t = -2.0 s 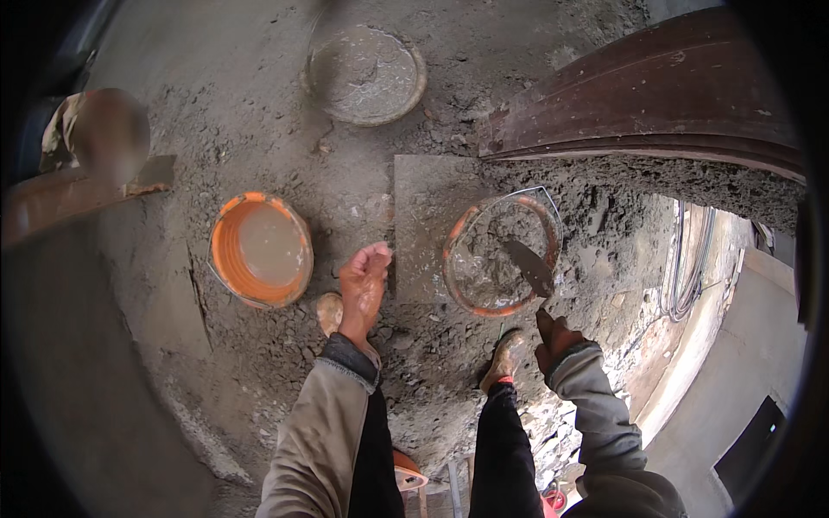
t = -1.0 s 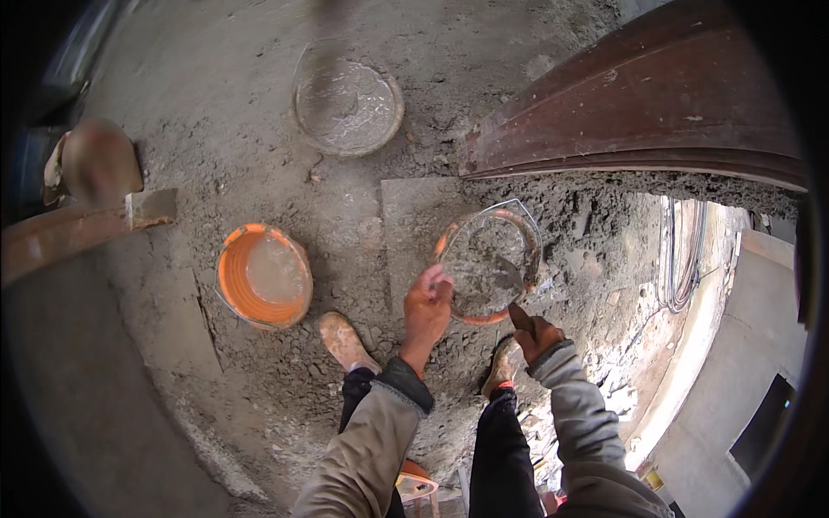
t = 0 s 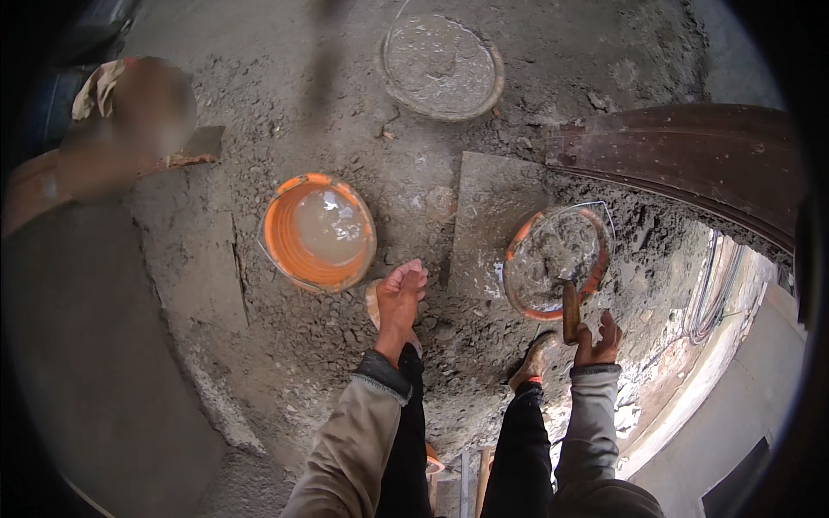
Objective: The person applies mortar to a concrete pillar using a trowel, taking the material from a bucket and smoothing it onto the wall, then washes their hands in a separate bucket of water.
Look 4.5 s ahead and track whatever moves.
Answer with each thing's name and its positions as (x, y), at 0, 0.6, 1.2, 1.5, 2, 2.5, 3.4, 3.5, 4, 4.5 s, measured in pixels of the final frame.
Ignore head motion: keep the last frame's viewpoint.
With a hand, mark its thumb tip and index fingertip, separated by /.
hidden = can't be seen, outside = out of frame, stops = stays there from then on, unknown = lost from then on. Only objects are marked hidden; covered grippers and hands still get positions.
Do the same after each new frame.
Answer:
left hand: (412, 264)/(416, 264) (314, 233)/(328, 230) (358, 297)/(359, 288) (403, 314)/(403, 304) (457, 363)/(441, 338) (467, 343)/(459, 340) (475, 374)/(477, 373) (440, 361)/(441, 359) (491, 377)/(499, 368) (438, 384)/(489, 382)
right hand: (571, 324)/(577, 312) (325, 237)/(329, 242) (359, 247)/(366, 247) (407, 227)/(407, 230) (433, 285)/(438, 276) (441, 345)/(446, 333) (484, 345)/(476, 331) (483, 366)/(476, 352) (476, 379)/(470, 367) (478, 401)/(470, 383)

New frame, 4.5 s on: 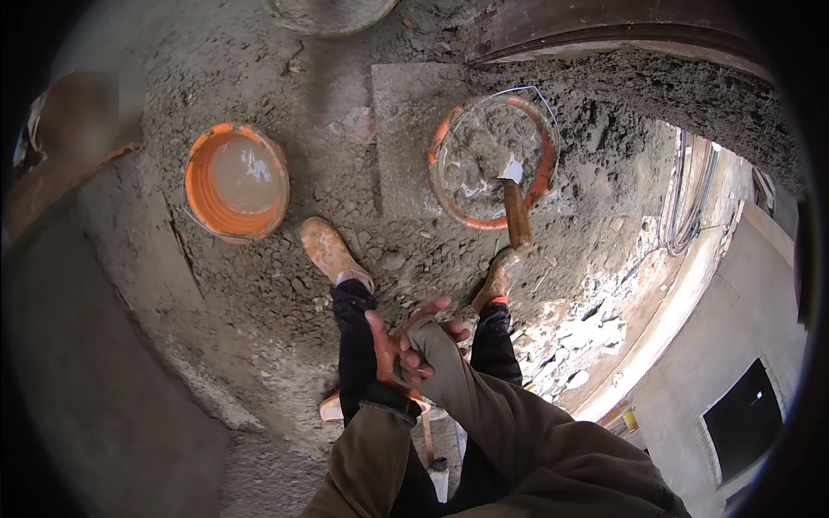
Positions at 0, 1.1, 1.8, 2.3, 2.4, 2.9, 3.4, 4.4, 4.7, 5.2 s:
left hand: (373, 315)/(437, 307) (440, 299)/(466, 302) (449, 293)/(458, 299) (415, 272)/(427, 275) (425, 265)/(434, 271) (407, 263)/(407, 265) (414, 366)/(415, 355) (362, 297)/(367, 269) (367, 288)/(384, 280) (406, 265)/(404, 256)
right hand: (428, 330)/(418, 311) (429, 301)/(422, 287) (443, 302)/(438, 287) (414, 272)/(412, 260) (415, 267)/(412, 256) (398, 221)/(397, 212) (360, 116)/(360, 119) (390, 142)/(373, 143) (373, 157)/(364, 155) (373, 234)/(381, 218)

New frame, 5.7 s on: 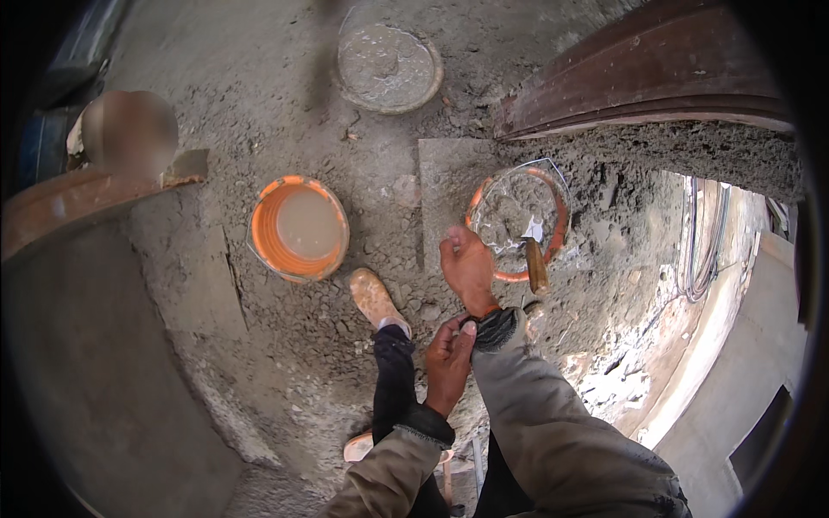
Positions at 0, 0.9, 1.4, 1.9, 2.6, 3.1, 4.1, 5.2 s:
steel trowel with wooden handle: (531, 241) (537, 254) (531, 266) (548, 232) (541, 233) (518, 254) (551, 227) (539, 256)
left hand: (466, 331)/(463, 323) (472, 217)/(457, 217) (484, 237)/(478, 247) (489, 228)/(490, 232) (481, 230)/(481, 237) (492, 235)/(496, 241) (484, 230)/(483, 232) (485, 234)/(484, 236)
right hand: (448, 240)/(456, 232) (551, 279)/(553, 276) (525, 272)/(523, 276) (559, 272)/(558, 247) (552, 263)/(555, 251) (520, 282)/(519, 282) (560, 241)/(558, 230) (558, 296)/(547, 279)

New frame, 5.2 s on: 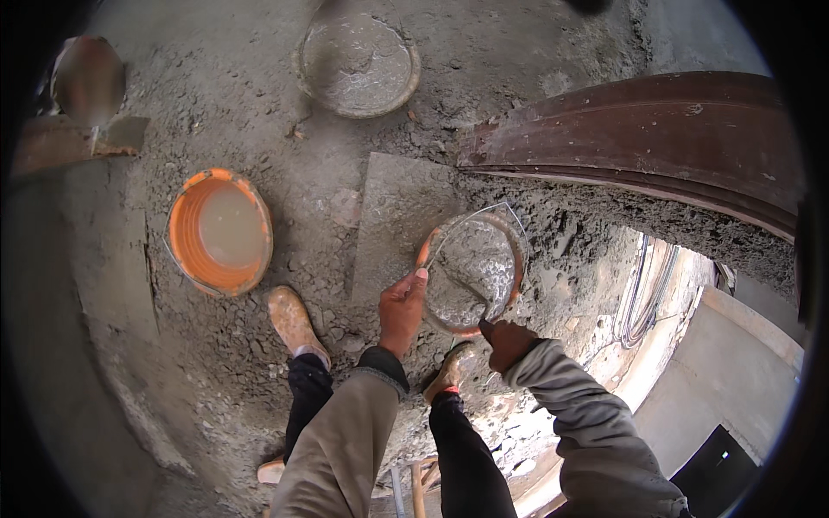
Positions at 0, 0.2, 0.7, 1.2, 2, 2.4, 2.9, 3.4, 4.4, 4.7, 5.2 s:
steel trowel with wooden handle: (479, 303) (510, 272) (468, 313) (478, 301) (478, 283) (481, 311) (460, 298) (473, 292) (505, 262) (465, 320) (497, 280)
left hand: (423, 273)/(420, 273) (413, 277)/(413, 279) (418, 271)/(419, 277) (418, 276)/(419, 280) (420, 254)/(411, 259) (419, 261)/(413, 267) stops
right hand: (497, 349)/(485, 328) (537, 316)/(522, 296) (470, 356)/(469, 349) (490, 320)/(483, 326) (518, 328)/(504, 308) (488, 352)/(492, 350) (475, 321)/(459, 316) (480, 343)/(474, 322) (525, 311)/(509, 288) (466, 353)/(467, 347) (511, 304)/(485, 308)

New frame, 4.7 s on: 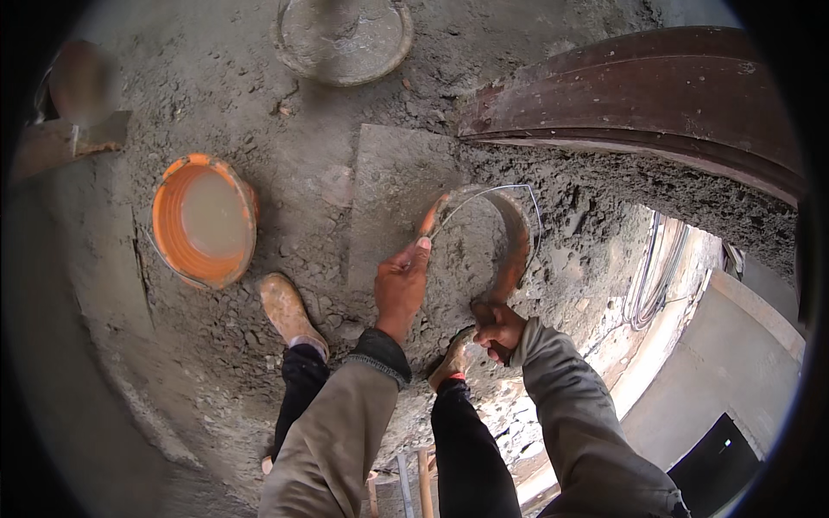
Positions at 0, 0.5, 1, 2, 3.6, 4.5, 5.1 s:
steel trowel with wooden handle: (477, 304) (514, 264) (498, 264) (503, 273) (479, 433) hidden hidden
orange bucket of mortar: (474, 250) (479, 253) (493, 243) (468, 250) (460, 394) hidden hidden
left hand: (427, 245)/(423, 247) (425, 241)/(421, 244) (482, 208)/(467, 217) (419, 232)/(412, 233) (402, 449)/(395, 418) unknown
right hand: (477, 341)/(478, 334) (529, 292)/(500, 295) (514, 331)/(507, 300) (513, 342)/(518, 325) (486, 477)/(488, 455) unknown

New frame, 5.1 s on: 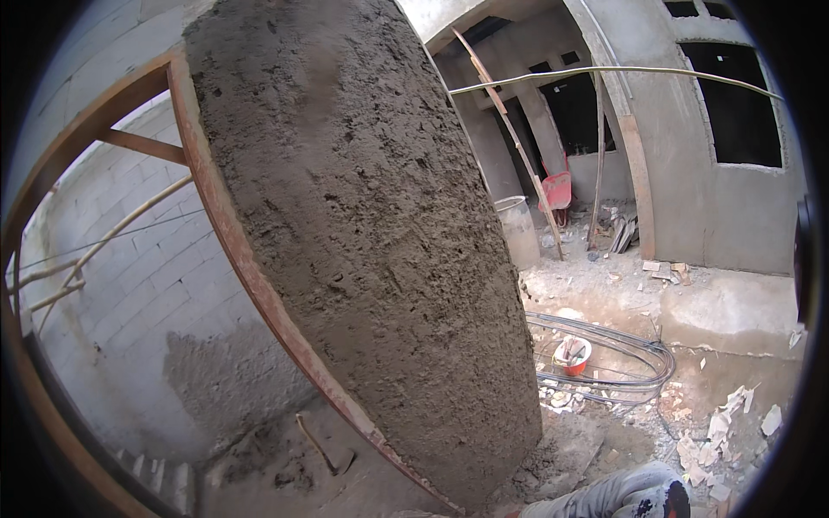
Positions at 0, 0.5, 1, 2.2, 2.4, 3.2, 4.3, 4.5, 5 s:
steel trowel with wooden handle: (606, 439) (515, 481) (674, 255) (540, 482) (601, 280) (527, 483) (549, 248) (510, 466) hidden
orange bucket of mortar: hidden hidden hidden (474, 512) (480, 506) (497, 489) (487, 505) (472, 512) (461, 493)
right hand: outside (554, 490)/(539, 498) (624, 248)/(649, 242) (574, 482)/(561, 492) (593, 334)/(583, 309) (549, 492)/(541, 490) (551, 298)/(557, 285) (550, 456)/(533, 450) outside

